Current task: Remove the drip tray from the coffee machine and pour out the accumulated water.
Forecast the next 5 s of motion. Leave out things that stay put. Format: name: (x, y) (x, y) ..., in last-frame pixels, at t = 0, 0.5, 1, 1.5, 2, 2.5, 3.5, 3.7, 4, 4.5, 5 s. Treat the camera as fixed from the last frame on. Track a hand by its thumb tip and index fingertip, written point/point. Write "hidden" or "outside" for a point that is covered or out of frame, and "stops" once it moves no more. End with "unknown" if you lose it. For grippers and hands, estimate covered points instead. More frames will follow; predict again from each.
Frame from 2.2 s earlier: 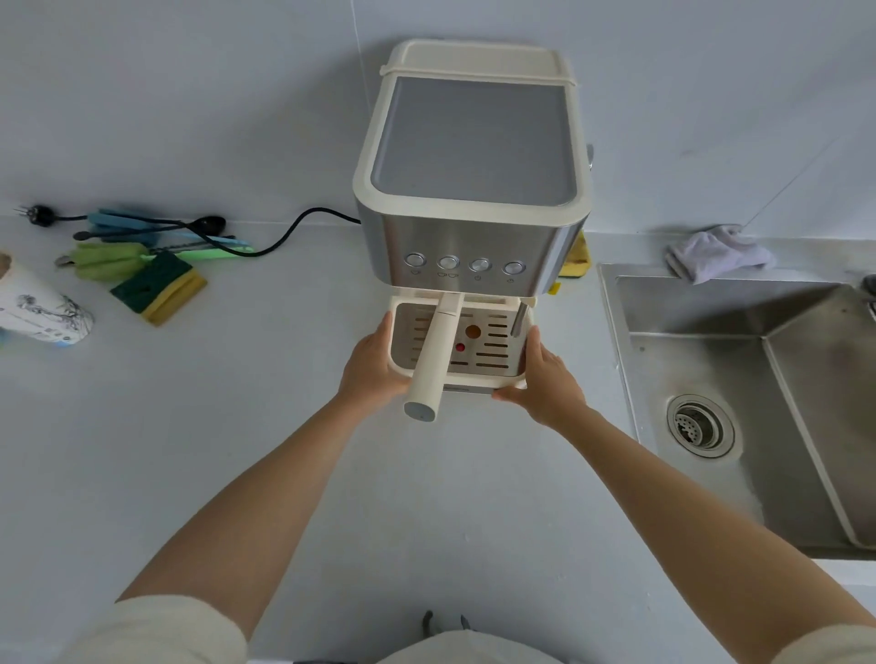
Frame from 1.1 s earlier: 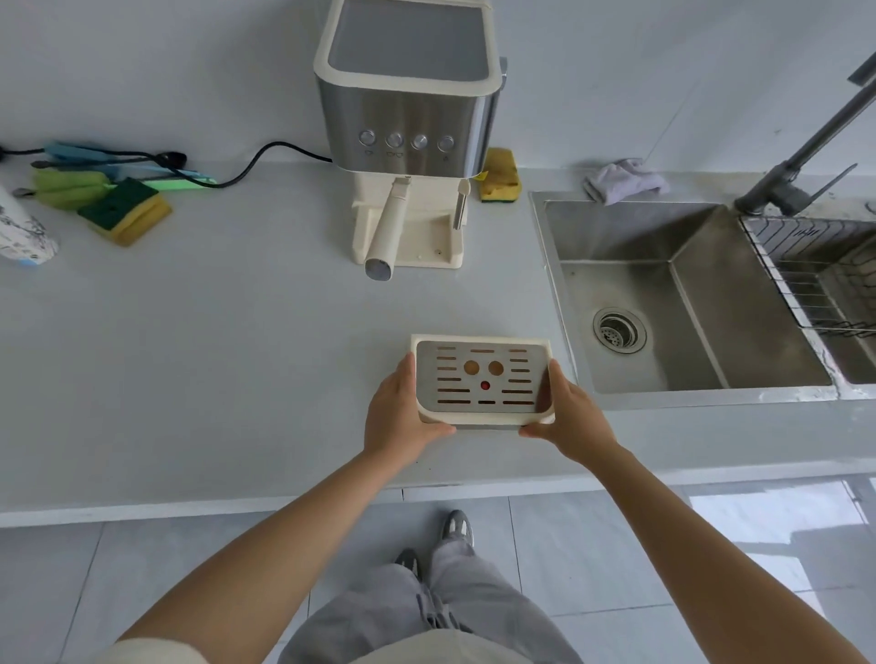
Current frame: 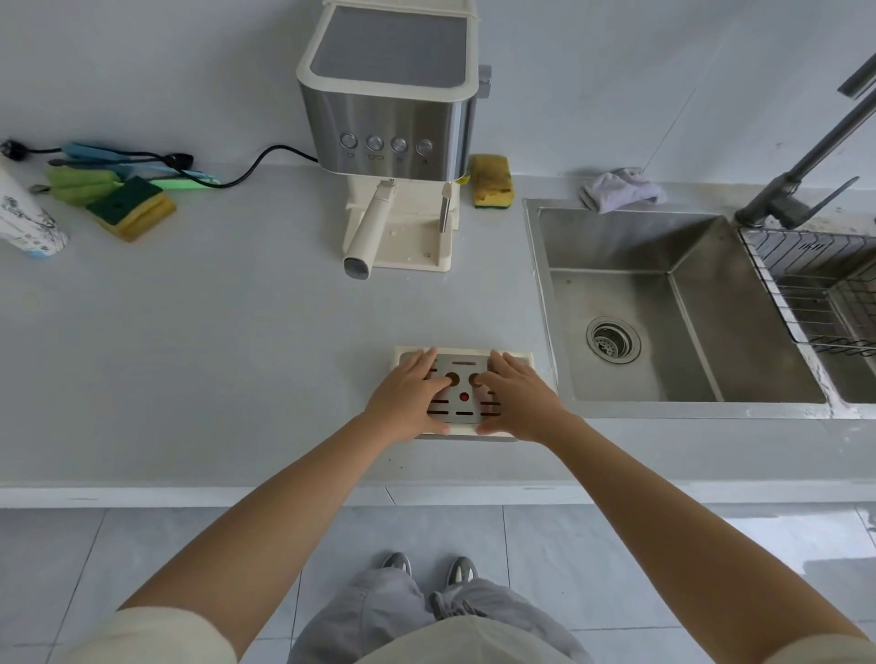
cream plastic drip tray: (463, 393) (463, 393) (463, 393) (463, 393) (463, 393) (463, 393) (460, 391) (464, 390) (490, 378) (588, 318) (687, 281)
perforated metal grate: (463, 387) (464, 387) (455, 383) (343, 376) (321, 402) (322, 405) (310, 406) stops
left hand: (452, 421)/(451, 369) (452, 424)/(453, 373) (445, 416)/(443, 370) (323, 411)/(324, 368) (297, 435)/(302, 390) (308, 438)/(297, 374) (420, 438)/(394, 347) (421, 439)/(403, 348) (443, 420)/(430, 329) (545, 354)/(527, 270) (663, 319)/(630, 250)
right hand: (471, 426)/(470, 378) (473, 427)/(471, 384) (463, 419)/(459, 374) (346, 410)/(350, 366) (318, 435)/(324, 390) (326, 426)/(330, 369) (484, 439)/(536, 361) (490, 436)/(539, 365) (511, 428)/(569, 361) (607, 364)/(658, 302) (719, 317)/(745, 256)

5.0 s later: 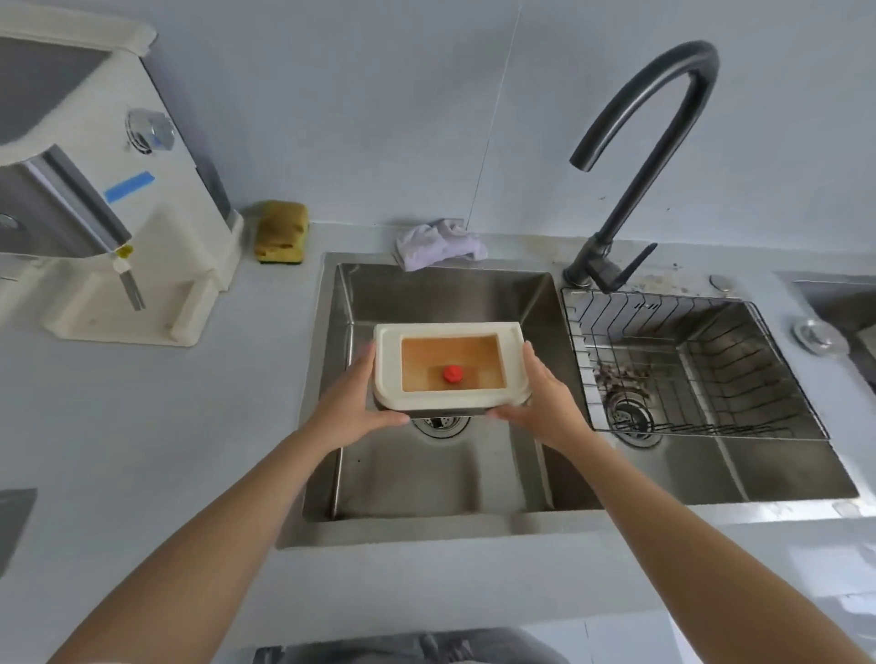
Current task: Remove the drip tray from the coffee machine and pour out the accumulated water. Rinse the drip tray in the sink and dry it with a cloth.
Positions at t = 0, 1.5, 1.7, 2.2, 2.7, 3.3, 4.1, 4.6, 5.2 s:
cream plastic drip tray: (450, 367) (477, 360) (475, 362) (465, 382) (459, 379) (472, 328) (498, 289) (506, 278) (508, 275)
left hand: (413, 417)/(385, 329) (454, 345)/(421, 296) (458, 331)/(428, 288) (461, 318)/(425, 309) (446, 312)/(407, 317) (426, 287)/(403, 306) (445, 295)/(452, 286) (462, 282)/(464, 273) (456, 285)/(464, 271)
right hand: (482, 412)/(524, 335) (506, 390)/(508, 382) (503, 395)/(495, 403) (493, 399)/(474, 435) (495, 384)/(477, 432) (499, 360)/(525, 334) (593, 272)/(624, 264) (640, 220)/(613, 253) (626, 257)/(615, 262)

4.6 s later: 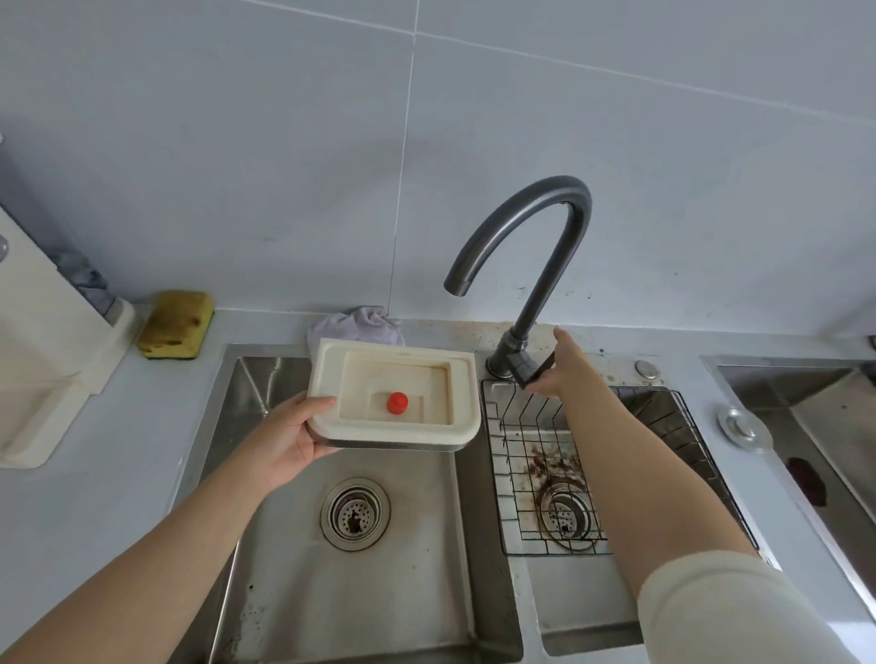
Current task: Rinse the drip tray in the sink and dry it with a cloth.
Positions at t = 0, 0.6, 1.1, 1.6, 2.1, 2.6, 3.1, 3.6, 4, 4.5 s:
cream plastic drip tray: (394, 394) (400, 388) (392, 390) (386, 393) (361, 404) (374, 406) (407, 411) (447, 413) (474, 411) (493, 407)
left hand: (344, 401)/(353, 385) (344, 399)/(354, 382) (338, 402)/(347, 386) (331, 404)/(341, 389) (312, 413)/(320, 396) (301, 397)/(323, 393) (336, 399)/(353, 398) (380, 395)/(395, 398) (410, 391)/(422, 396) (431, 382)/(443, 388)
right hand: (547, 322)/(525, 351) (538, 356)/(531, 358) (541, 364)/(538, 363) (534, 359)/(533, 364) (437, 385)/(423, 388) (450, 390)/(435, 391) (480, 400)/(464, 400) (520, 407)/(501, 410) (548, 409)/(530, 410) (567, 409)/(549, 412)

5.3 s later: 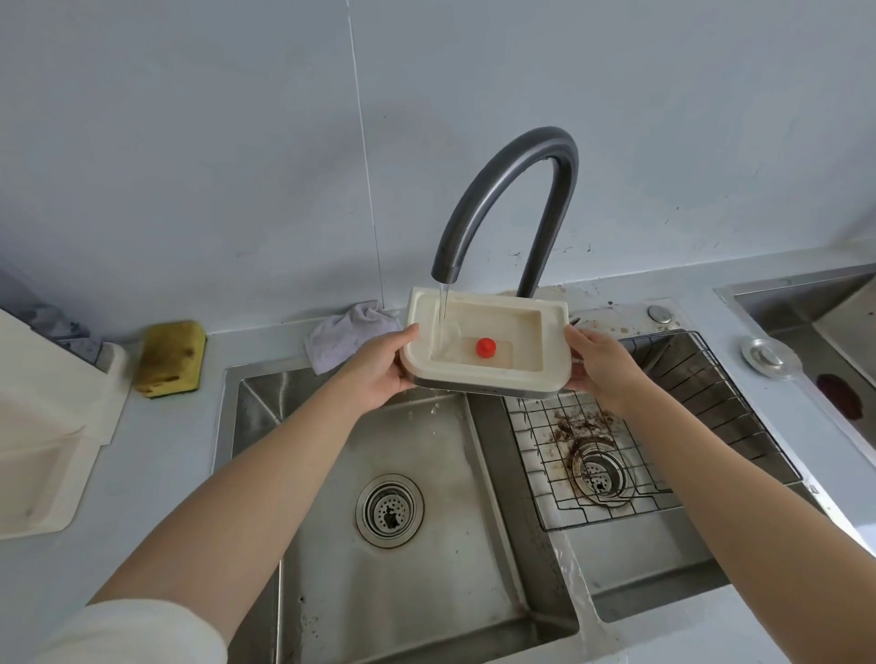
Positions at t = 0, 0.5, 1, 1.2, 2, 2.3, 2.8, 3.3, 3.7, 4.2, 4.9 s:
cream plastic drip tray: (486, 342) (456, 321) (411, 315) (399, 324) (394, 371) (412, 376) (437, 363) (465, 362) (485, 344) (489, 308) (472, 317)
left hand: (420, 330)/(428, 331) (392, 312)/(394, 309) (343, 309)/(356, 313) (329, 319)/(342, 321) (323, 378)/(337, 377) (343, 385)/(361, 383) (367, 383)/(383, 375) (393, 380)/(409, 373) (411, 357)/(426, 344) (414, 322)/(428, 307) (399, 327)/(407, 306)
right hand: (562, 327)/(544, 337) (530, 303)/(515, 313) (489, 295)/(474, 305) (475, 302)/(459, 309) (461, 347)/(451, 341) (480, 350)/(471, 341) (504, 339)/(496, 320) (532, 338)/(522, 315) (563, 328)/(557, 292) (567, 296)/(565, 259) (551, 308)/(547, 274)

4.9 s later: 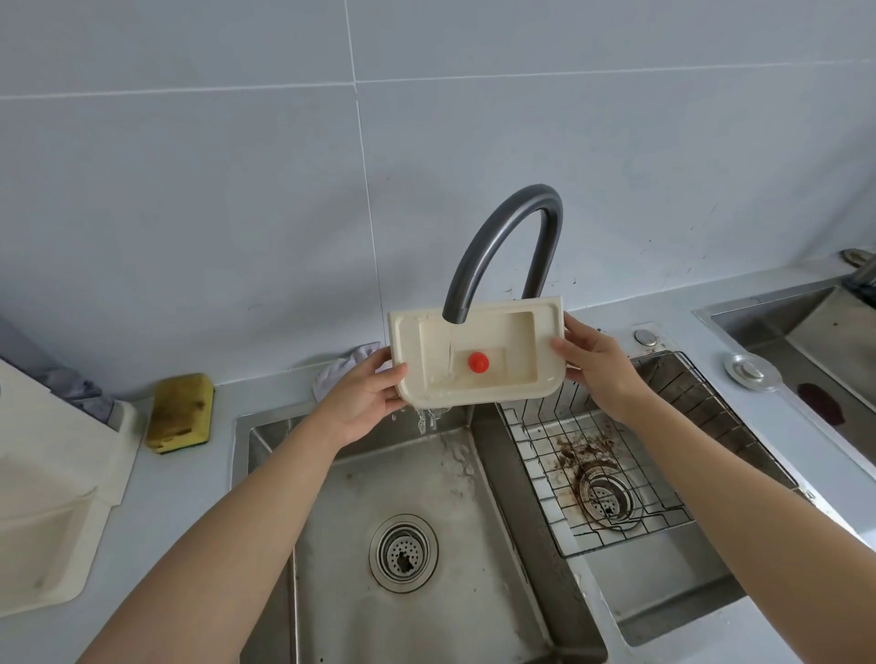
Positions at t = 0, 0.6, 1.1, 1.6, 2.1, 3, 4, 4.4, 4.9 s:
cream plastic drip tray: (478, 352) (440, 354) (421, 359) (414, 387) (430, 411) (457, 408) (445, 413) (419, 436) (396, 488)
left hand: (411, 366)/(415, 345) (374, 359)/(376, 335) (357, 354)/(355, 333) (356, 371)/(352, 359) (373, 408)/(371, 408) (398, 415)/(403, 419) (383, 419)/(387, 425) (354, 438)/(357, 447) (353, 520)/(343, 468)
right hand: (550, 340)/(542, 309) (510, 355)/(499, 328) (486, 367)/(474, 342) (478, 401)/(463, 385) (498, 402)/(487, 392) (545, 356)/(572, 353) (505, 372)/(547, 348) (458, 492)/(471, 391) (435, 537)/(438, 461)

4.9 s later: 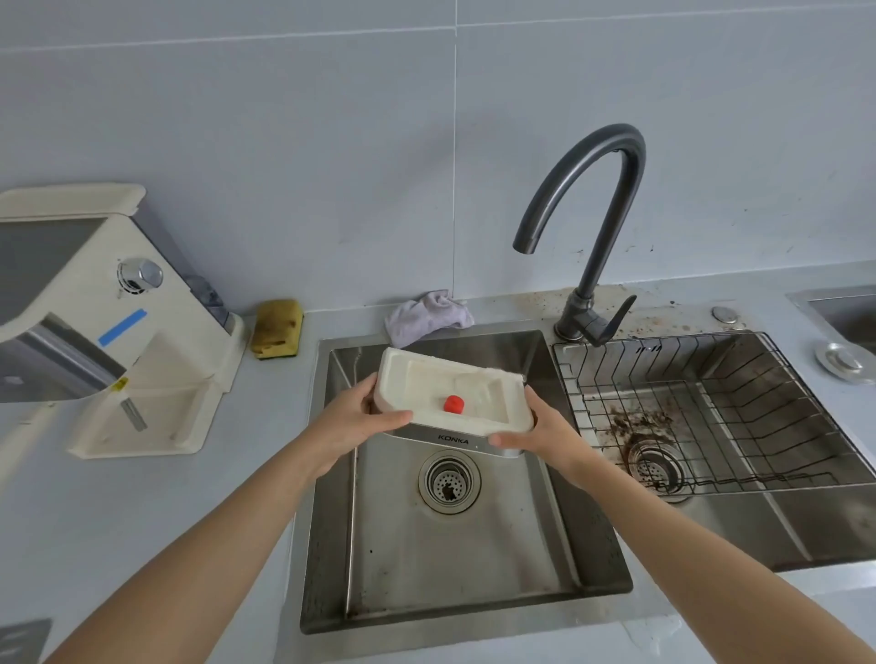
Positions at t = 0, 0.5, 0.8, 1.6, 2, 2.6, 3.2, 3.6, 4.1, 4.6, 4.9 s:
cream plastic drip tray: (453, 400) (455, 423) (454, 431) (463, 456) (450, 434) (411, 395) (384, 389) (382, 398) (391, 397) (402, 384) (418, 381)
light purple cloth: (427, 316) (427, 316) (427, 316) (427, 316) (427, 316) (427, 316) (427, 316) (427, 316) (415, 309) (402, 309) (374, 340)
left hand: (414, 416)/(409, 377) (426, 423)/(395, 365) (426, 401)/(414, 385) (424, 408)/(403, 430) (403, 403)/(395, 416) (342, 380)/(365, 382) (310, 371)/(343, 379) (306, 391)/(333, 390) (319, 390)/(344, 391) (332, 380)/(355, 381) (337, 367)/(366, 367)
right hand: (483, 444)/(492, 387) (493, 457)/(487, 443) (494, 442)/(489, 463) (505, 430)/(503, 485) (488, 420)/(509, 463) (447, 440)/(474, 360) (435, 337)/(439, 296) (417, 344)/(387, 310) (403, 329)/(396, 318) (400, 302)/(413, 311) (354, 362)/(350, 321)

